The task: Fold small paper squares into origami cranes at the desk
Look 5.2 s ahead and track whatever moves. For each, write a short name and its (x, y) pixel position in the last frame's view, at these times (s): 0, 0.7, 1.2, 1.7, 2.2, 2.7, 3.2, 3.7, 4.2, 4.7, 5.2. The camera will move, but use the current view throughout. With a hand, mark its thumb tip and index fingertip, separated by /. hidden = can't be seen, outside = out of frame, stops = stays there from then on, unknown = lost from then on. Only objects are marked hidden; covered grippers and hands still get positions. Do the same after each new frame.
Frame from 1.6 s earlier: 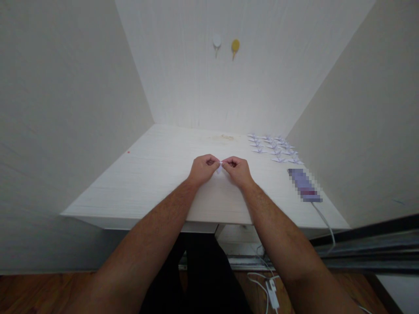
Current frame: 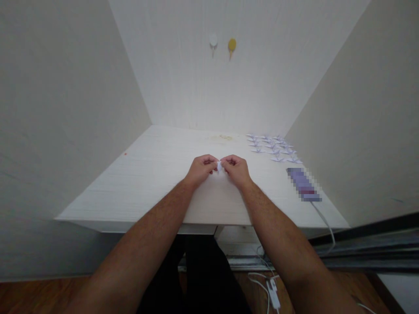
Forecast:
left hand: (218, 164)/(218, 164) (219, 163)/(217, 163) (218, 163)/(217, 162) (218, 162)/(217, 162) (217, 164)/(218, 161) (219, 164)/(216, 163) (218, 164)/(216, 165) (215, 160)/(213, 161) (212, 161)/(210, 159) (216, 163)/(215, 159) (222, 164)/(219, 161)

